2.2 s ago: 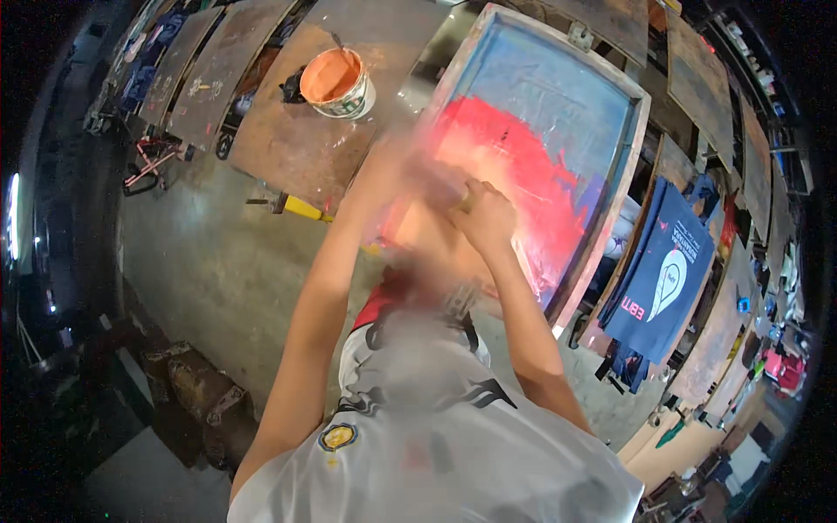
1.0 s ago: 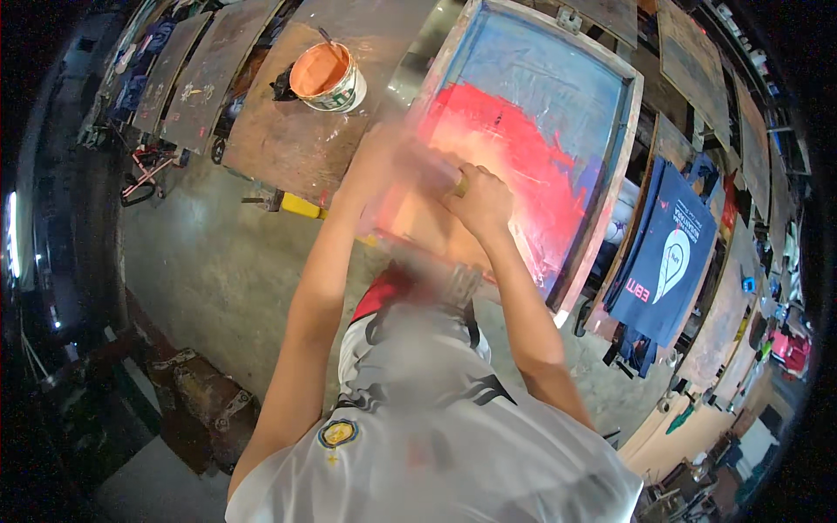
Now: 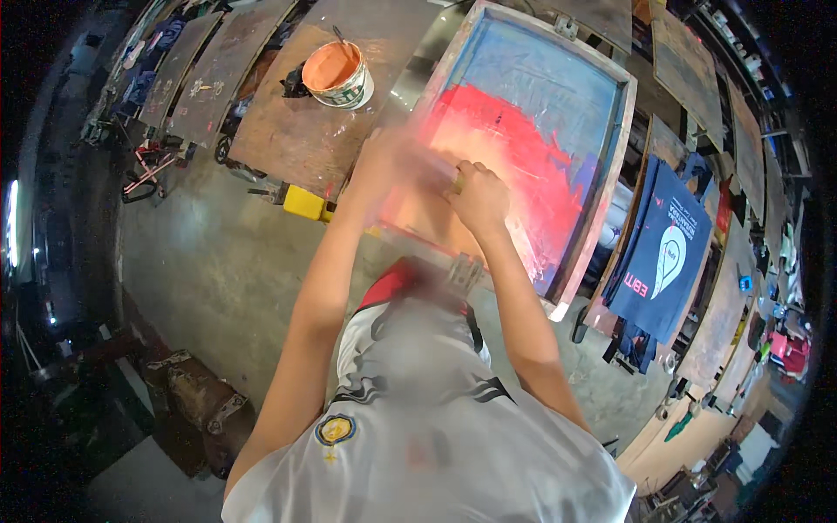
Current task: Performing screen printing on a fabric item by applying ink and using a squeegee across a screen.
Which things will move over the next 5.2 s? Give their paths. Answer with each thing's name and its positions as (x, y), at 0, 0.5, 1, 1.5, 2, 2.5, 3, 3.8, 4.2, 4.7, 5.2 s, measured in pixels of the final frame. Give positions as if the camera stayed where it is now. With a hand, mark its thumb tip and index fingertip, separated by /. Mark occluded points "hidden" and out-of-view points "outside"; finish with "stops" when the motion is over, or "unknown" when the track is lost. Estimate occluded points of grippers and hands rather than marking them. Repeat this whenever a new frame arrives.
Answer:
wooden squeegee: (429, 167) (445, 159) (432, 189) (426, 218) (440, 180) (429, 223) (449, 139) (436, 153) (434, 232) (428, 221) (430, 211)
left hand: (417, 174)/(412, 137) (432, 155)/(428, 122) (410, 196)/(396, 174) (405, 219)/(398, 196) (416, 175)/(408, 158) (402, 228)/(401, 207) (422, 136)/(422, 119) (412, 164)/(407, 144) (402, 242)/(403, 222) (391, 230)/(390, 212) (403, 223)/(399, 206)
right hand: (451, 193)/(462, 175) (463, 189)/(477, 166) (459, 204)/(465, 187) (453, 235)/(463, 221) (464, 193)/(470, 186) (458, 240)/(461, 232) (484, 152)/(488, 148) (469, 164)/(473, 160) (466, 248)/(472, 239) (457, 238)/(459, 229) (465, 223)/(468, 211)

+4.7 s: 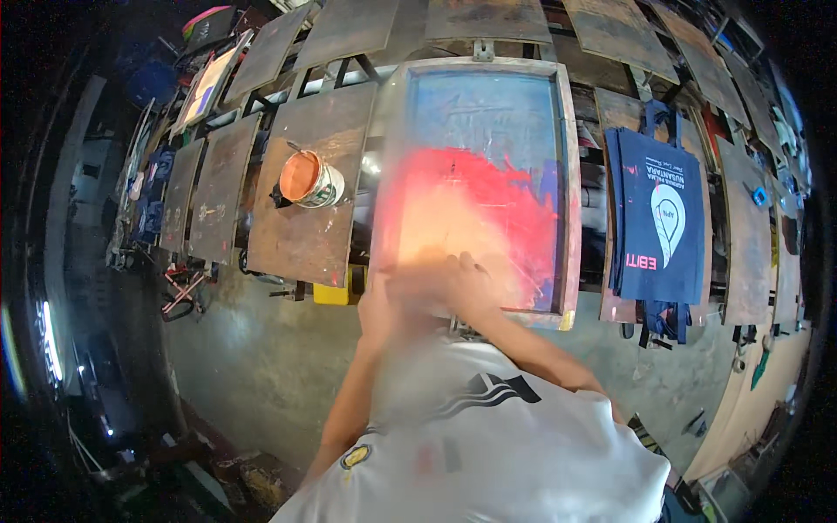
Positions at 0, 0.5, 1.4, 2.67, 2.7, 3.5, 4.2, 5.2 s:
wooden squeegee: (422, 278) (422, 270) (429, 204) (415, 220) (415, 220) (403, 213) (397, 216) (409, 224)
left hand: (395, 296)/(389, 281) (402, 287)/(393, 274) (396, 276)/(394, 264) (397, 272)/(403, 267) (392, 271)/(399, 267) (370, 259)/(378, 260) (371, 266)/(377, 261) (372, 274)/(385, 278)
right hand: (450, 286)/(450, 277) (455, 270)/(454, 258) (429, 229)/(442, 222) (497, 265)/(518, 254) (514, 269)/(537, 258) (562, 286)/(587, 259) (566, 289)/(591, 260) (571, 281)/(588, 279)

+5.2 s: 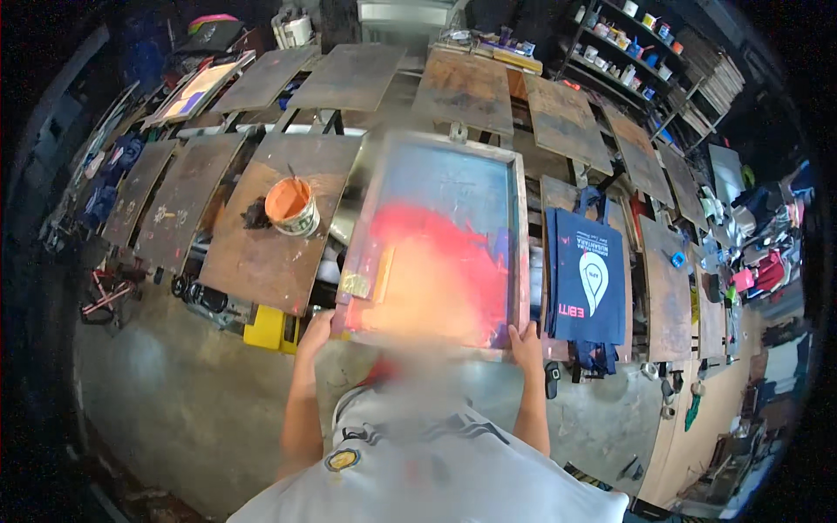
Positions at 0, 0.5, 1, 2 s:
wood-framed printing screen: (438, 239) (443, 239) (444, 242) (463, 215)
left hand: (331, 309)/(340, 317) (331, 306)/(346, 308) (331, 302)/(342, 312) (319, 302)/(327, 304)
right hand: (512, 328)/(525, 328) (510, 319)/(521, 331) (510, 319)/(520, 329) (539, 324)/(547, 328)

